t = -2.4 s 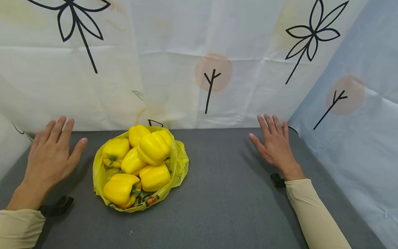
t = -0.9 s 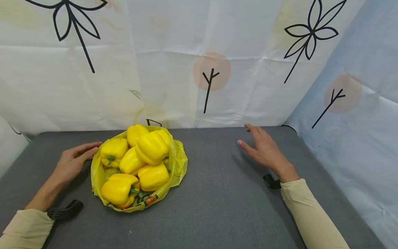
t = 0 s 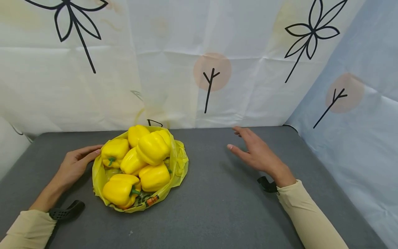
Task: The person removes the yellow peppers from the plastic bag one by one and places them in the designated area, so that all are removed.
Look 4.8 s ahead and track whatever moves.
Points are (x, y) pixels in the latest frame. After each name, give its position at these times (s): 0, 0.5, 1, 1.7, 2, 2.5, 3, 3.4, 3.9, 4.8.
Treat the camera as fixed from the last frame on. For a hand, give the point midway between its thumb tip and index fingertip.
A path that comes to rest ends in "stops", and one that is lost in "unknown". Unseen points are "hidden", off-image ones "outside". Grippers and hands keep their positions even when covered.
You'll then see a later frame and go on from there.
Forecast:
yellow bell pepper: (154, 148) (154, 148) (154, 148) (154, 148) (154, 148) (154, 148) (154, 148) (153, 148) (152, 149) (162, 139)
right hand: (230, 137) (213, 135) (196, 128) (170, 132) (161, 140) (156, 144) (154, 146) (152, 146) (151, 147) (161, 137)

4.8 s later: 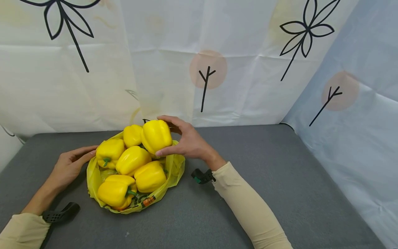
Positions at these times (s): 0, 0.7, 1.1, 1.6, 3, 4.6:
yellow bell pepper: (157, 137) (159, 135) (162, 132) (175, 127) (196, 137) (195, 139)
right hand: (156, 135) (159, 132) (162, 130) (176, 126) (195, 136) (195, 132)

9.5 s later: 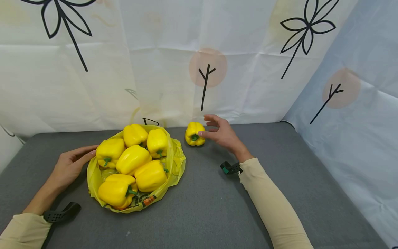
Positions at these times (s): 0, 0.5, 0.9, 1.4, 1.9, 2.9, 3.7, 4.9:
yellow bell pepper: (150, 176) (150, 176) (150, 176) (150, 176) (150, 176) (149, 174) (172, 136) (218, 117)
right hand: (200, 125) (189, 125) (168, 147) (154, 167) (154, 170) (152, 173) (177, 136) (223, 117)

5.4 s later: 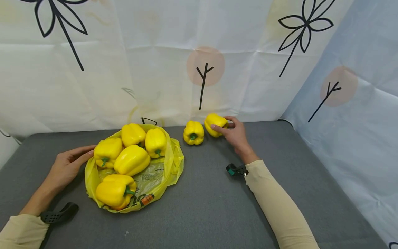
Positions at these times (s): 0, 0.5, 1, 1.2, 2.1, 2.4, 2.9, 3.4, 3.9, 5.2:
right hand: (218, 121) (215, 124) (214, 125) (214, 124) (213, 125) (214, 124) (217, 120) (214, 115) (200, 118) (127, 171)

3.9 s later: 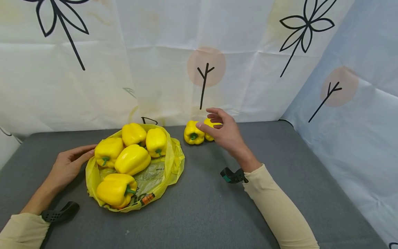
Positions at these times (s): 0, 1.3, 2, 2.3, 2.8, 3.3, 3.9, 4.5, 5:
right hand: (201, 118) (128, 171) (119, 174) (112, 178) (108, 185) (108, 192) (108, 193) (108, 192) (104, 187)

